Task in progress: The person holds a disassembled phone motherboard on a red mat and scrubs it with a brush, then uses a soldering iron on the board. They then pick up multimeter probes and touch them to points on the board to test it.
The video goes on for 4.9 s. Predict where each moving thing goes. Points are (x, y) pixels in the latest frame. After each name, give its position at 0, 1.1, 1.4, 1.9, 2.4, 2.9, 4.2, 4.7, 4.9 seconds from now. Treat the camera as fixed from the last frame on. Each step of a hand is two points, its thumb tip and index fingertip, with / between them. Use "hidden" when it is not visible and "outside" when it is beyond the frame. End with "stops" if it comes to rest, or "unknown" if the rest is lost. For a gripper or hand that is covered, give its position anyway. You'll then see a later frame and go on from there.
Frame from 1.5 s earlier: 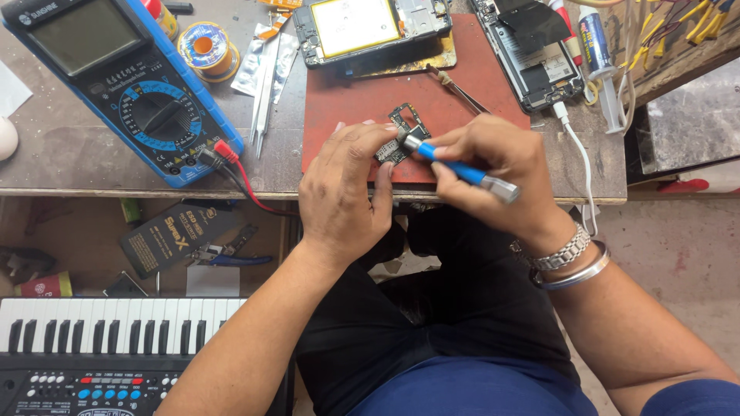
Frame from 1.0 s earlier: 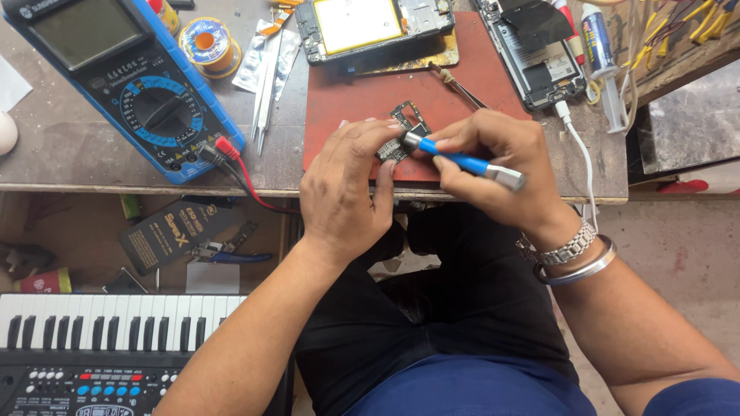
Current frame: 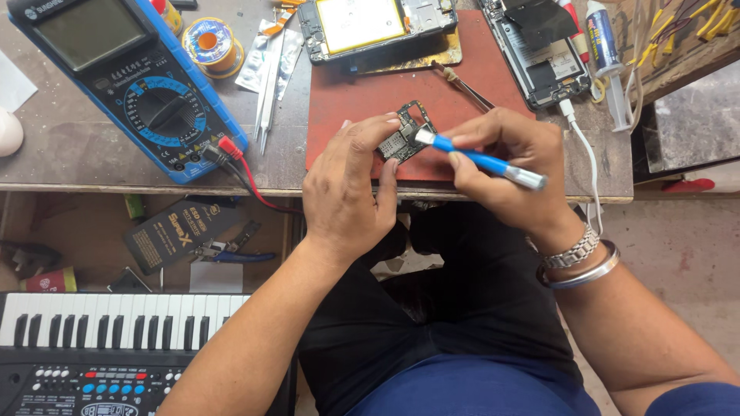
blue-handled brush: (478, 159) (475, 170) (468, 167) (469, 169) (463, 174) (470, 168) (472, 180) (475, 177) (477, 170)
right hand: (449, 158)/(456, 151) (449, 169)/(459, 162) (447, 173)/(454, 162) (447, 173)/(453, 164) (444, 176)/(450, 165) (451, 164)/(455, 158) (451, 176)/(462, 169) (452, 173)/(462, 166) (457, 163)/(466, 159)

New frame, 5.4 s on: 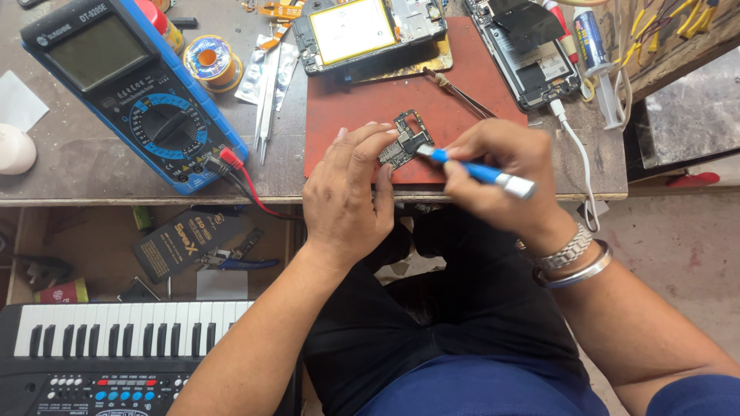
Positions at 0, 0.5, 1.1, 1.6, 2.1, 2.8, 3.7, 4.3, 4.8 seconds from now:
blue-handled brush: (474, 170) (474, 175) (457, 168) (458, 168) (467, 169) (533, 146) (475, 56) (500, 78) (500, 78)
red multimeter probe with lead: (258, 201) (258, 201) (258, 201) (258, 201) (258, 201) (258, 201) (258, 201) (258, 201) (326, 251)
black multimeter probe with lead: (237, 184) (237, 184) (237, 184) (237, 184) (237, 184) (237, 184) (237, 184) (237, 184) (318, 242)
left hand: (386, 167)/(392, 127) (386, 167)/(392, 128) (387, 166)/(392, 129) (386, 166)/(393, 128) (386, 165)/(393, 127) (392, 163)/(378, 121) (387, 160)/(372, 118) (393, 184)/(396, 172) (339, 227)/(314, 221)
right hand: (448, 168)/(456, 162) (443, 174)/(453, 165) (440, 164)/(443, 152) (441, 163)/(443, 151) (448, 170)/(451, 161) (498, 139)/(508, 126) (513, 102)/(474, 84) (508, 139)/(507, 137) (509, 130)/(513, 126)

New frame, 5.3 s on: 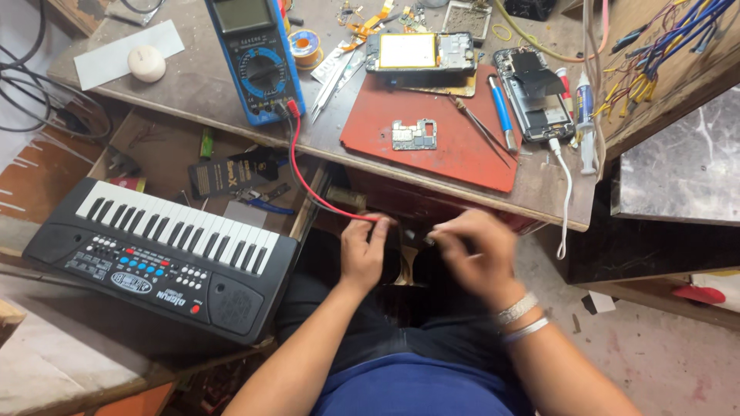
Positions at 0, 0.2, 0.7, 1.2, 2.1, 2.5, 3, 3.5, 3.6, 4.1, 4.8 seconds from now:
red multimeter probe with lead: (365, 217) (380, 220) (372, 197) (449, 311) (427, 275) (427, 277) (430, 272) (430, 271) stops
black multimeter probe with lead: (361, 220) (375, 221) (348, 203) (447, 312) (423, 273) stops
left hand: (384, 210)/(391, 213) (382, 213)/(399, 221) (229, 204)/(247, 213) (325, 263)/(319, 254) (261, 75)/(263, 82) (261, 85)/(258, 87) (258, 41)/(247, 25) (249, 69)/(270, 65) (246, 68)/(263, 72) (264, 78)/(262, 75) (278, 73)/(263, 60)
right hand: (442, 228)/(444, 219) (386, 271)/(389, 229) (430, 213)/(429, 235) (445, 235)/(446, 242) (394, 224)/(392, 244) (399, 221)/(393, 244) stops

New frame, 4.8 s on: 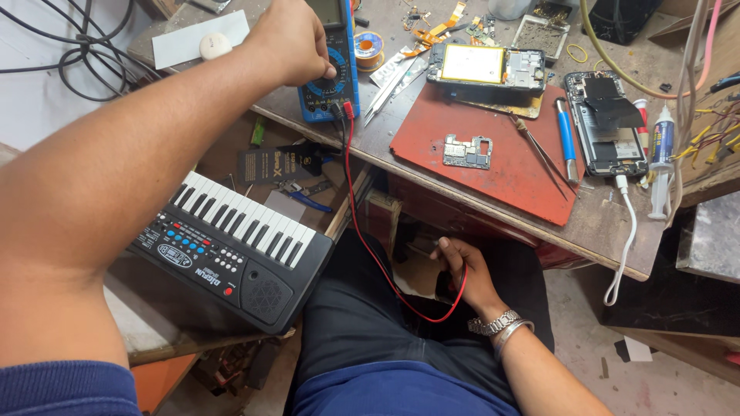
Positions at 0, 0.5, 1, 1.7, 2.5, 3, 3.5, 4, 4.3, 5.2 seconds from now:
red multimeter probe with lead: (461, 290) (460, 290) (475, 301) (441, 235) (424, 138) (426, 171) (419, 154) stops
black multimeter probe with lead: (456, 289) (454, 289) (470, 301) (458, 224) (574, 180) (532, 183) (536, 180) (532, 184) (531, 190) (528, 188)
left hand: (338, 74)/(326, 60) (324, 78)/(329, 65) (374, 105)/(375, 101) (463, 227)/(478, 206) (410, 140)/(442, 143) (454, 180)/(444, 155) (449, 161)/(440, 136) (451, 162)/(440, 143) stops
right hand: (438, 232)/(427, 253) (437, 233)/(427, 255) (457, 244)/(439, 249) (467, 232)/(479, 195) (534, 179)/(541, 171) (506, 170)/(515, 158) (504, 172)/(513, 163) (501, 176)/(508, 166) stops

